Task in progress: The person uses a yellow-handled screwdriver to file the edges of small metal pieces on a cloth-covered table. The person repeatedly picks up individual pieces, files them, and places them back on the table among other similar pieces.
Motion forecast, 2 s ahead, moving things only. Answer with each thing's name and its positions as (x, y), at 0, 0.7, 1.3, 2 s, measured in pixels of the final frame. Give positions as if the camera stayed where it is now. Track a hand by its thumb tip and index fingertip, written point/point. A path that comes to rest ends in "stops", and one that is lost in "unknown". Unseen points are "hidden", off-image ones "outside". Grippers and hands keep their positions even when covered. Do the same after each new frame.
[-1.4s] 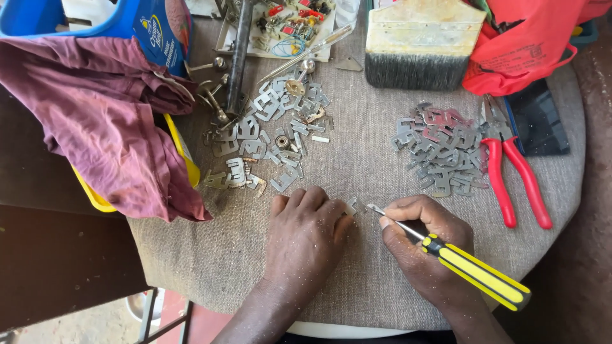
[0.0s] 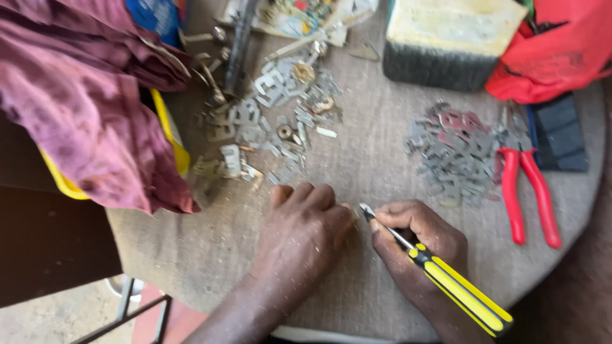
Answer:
yellow and black screwdriver: (440, 272) (465, 259) (430, 257) (419, 252)
small flat metal piece: (355, 213) (361, 204) (352, 188) (349, 184)
left hand: (345, 224)/(334, 235) (342, 201)/(332, 214) (339, 195)/(330, 208) (334, 196)/(327, 212)
right hand: (377, 228)/(380, 228) (383, 217)/(390, 215) (369, 215)/(372, 210) (367, 211)/(367, 209)

